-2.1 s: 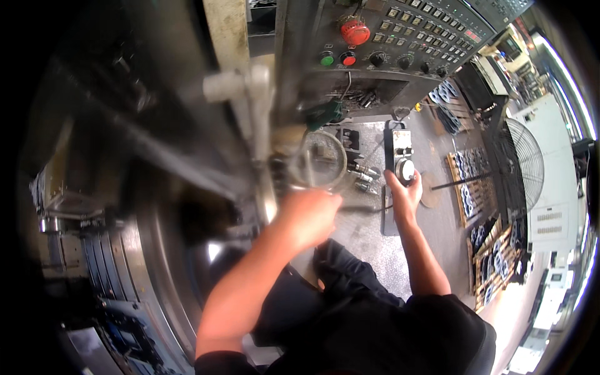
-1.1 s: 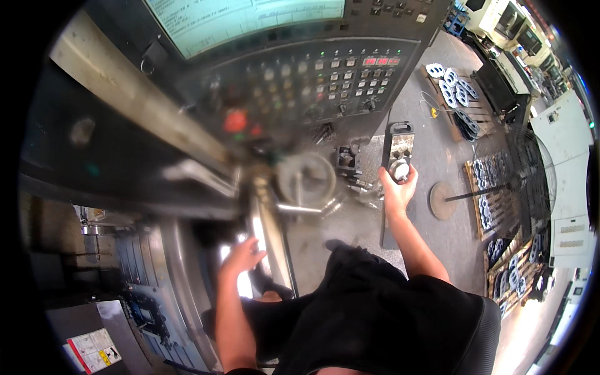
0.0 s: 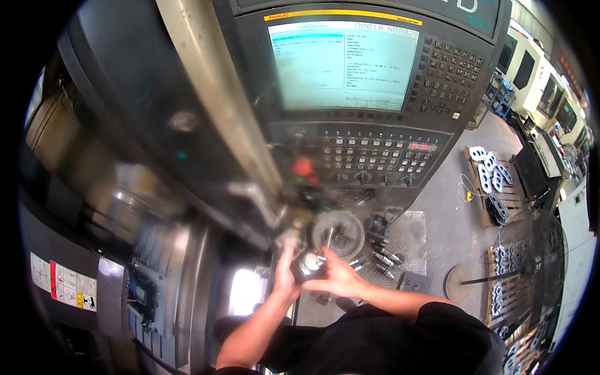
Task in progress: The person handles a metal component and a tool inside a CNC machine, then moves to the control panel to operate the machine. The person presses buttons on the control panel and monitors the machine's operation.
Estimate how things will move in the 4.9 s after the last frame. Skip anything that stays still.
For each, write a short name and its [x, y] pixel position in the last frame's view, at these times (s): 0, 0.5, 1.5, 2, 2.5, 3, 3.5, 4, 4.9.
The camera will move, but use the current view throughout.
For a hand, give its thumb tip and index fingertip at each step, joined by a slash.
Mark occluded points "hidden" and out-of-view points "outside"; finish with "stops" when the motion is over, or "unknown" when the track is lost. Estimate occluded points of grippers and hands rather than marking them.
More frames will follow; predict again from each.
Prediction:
handheld jog pendant with white dial: [306, 262] [298, 266] [295, 251] [288, 241] [290, 249] [291, 251] [289, 247] [289, 250] [290, 253]
left hand: [288, 246]/[308, 245] [289, 250]/[295, 248] [295, 246]/[291, 244] [295, 243]/[293, 243] [291, 242]/[287, 243] [290, 242]/[283, 244] [288, 243]/[284, 242] [291, 242]/[290, 241] [284, 244]/[282, 242]
right hand: [309, 284]/[323, 247] [406, 154]/[427, 135] [375, 225]/[385, 194] [348, 306]/[340, 290] [363, 329]/[355, 314] [368, 328]/[360, 315] [359, 332]/[351, 318] [365, 330]/[358, 318] [348, 304]/[344, 296]

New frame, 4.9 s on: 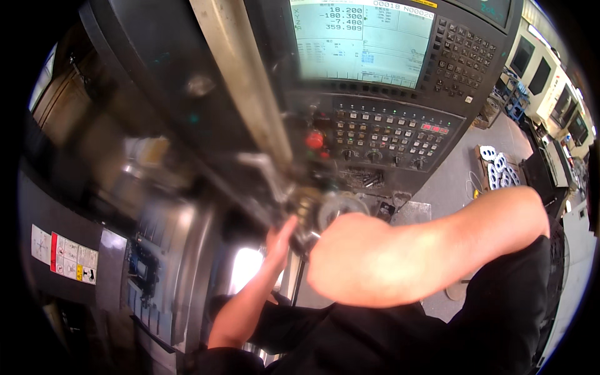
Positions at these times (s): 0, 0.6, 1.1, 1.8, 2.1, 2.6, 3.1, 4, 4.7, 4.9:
right hand: [355, 276]/[352, 267] [392, 207]/[392, 186] [422, 158]/[442, 123] [422, 148]/[443, 115] [422, 147]/[443, 115] [422, 147]/[442, 115] [422, 147]/[442, 115] [423, 149]/[443, 116] [436, 116]/[458, 87] [434, 113]/[455, 82]

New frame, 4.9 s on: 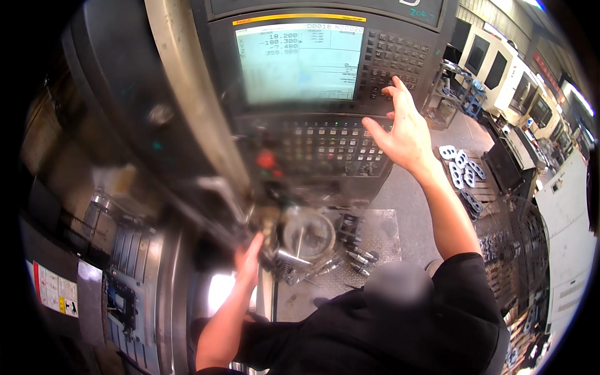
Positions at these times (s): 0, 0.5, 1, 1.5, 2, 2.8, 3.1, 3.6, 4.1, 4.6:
right hand: [370, 119]/[388, 88] [367, 120]/[385, 90] [368, 119]/[386, 89] [367, 120]/[385, 89] [367, 119]/[384, 88] [366, 121]/[384, 90] [368, 121]/[385, 89] [367, 120]/[385, 88] [359, 124]/[376, 90] [357, 126]/[369, 91]

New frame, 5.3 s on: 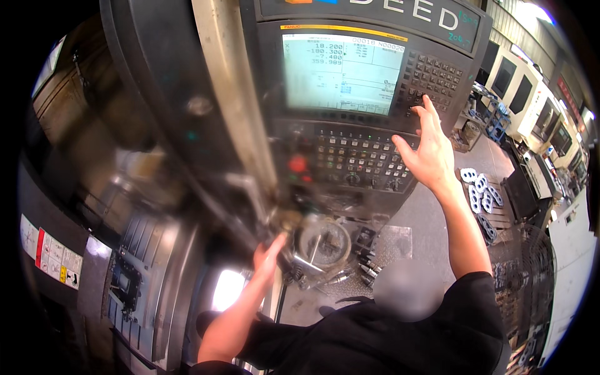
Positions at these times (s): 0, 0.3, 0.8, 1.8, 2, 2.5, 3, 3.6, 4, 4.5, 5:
right hand: [400, 138]/[419, 109] [401, 139]/[419, 110] [400, 138]/[420, 108] [436, 135]/[442, 114] [417, 148]/[428, 120] [399, 170]/[413, 143] [396, 167]/[411, 143] [401, 157]/[416, 132] [412, 132]/[431, 107] [417, 116]/[436, 92] [431, 124]/[453, 91]

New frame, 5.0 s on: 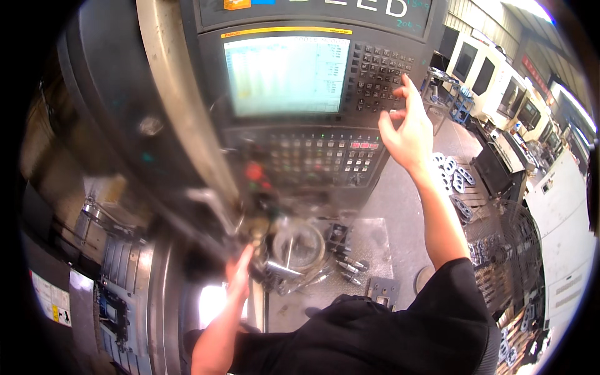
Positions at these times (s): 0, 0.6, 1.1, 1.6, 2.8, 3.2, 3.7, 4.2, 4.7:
right hand: [385, 115]/[407, 79] [384, 121]/[399, 94] [376, 107]/[389, 81] [382, 107]/[394, 82] [262, 174]/[269, 133] [266, 168]/[275, 128] [278, 169]/[283, 128] [309, 165]/[321, 128] [370, 119]/[384, 95]

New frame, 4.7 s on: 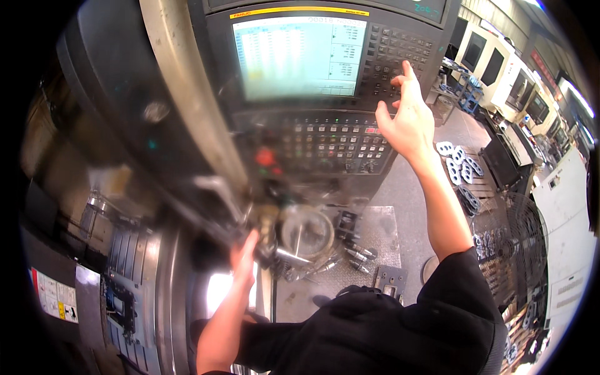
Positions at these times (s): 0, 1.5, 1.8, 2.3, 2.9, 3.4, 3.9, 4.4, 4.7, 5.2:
handheld jog pendant with white dial: [260, 241] [254, 240] [254, 239] [255, 239] [254, 239] [254, 243] [253, 245] [251, 242] [247, 234] [243, 224]
left hand: [254, 234]/[251, 230] [254, 235]/[250, 234] [254, 235]/[248, 236] [255, 235]/[248, 236] [255, 235]/[248, 236] [256, 237]/[247, 237] [250, 240]/[251, 243] [256, 235]/[252, 236] [260, 231]/[256, 233] [259, 224]/[254, 229]
right hand: [385, 104]/[399, 80] [281, 161]/[284, 115] [281, 162]/[285, 118] [285, 161]/[290, 119] [289, 157]/[293, 115] [296, 198]/[299, 191] [298, 165]/[300, 178] [302, 141]/[293, 169] [304, 135]/[298, 158] [308, 129]/[311, 150]

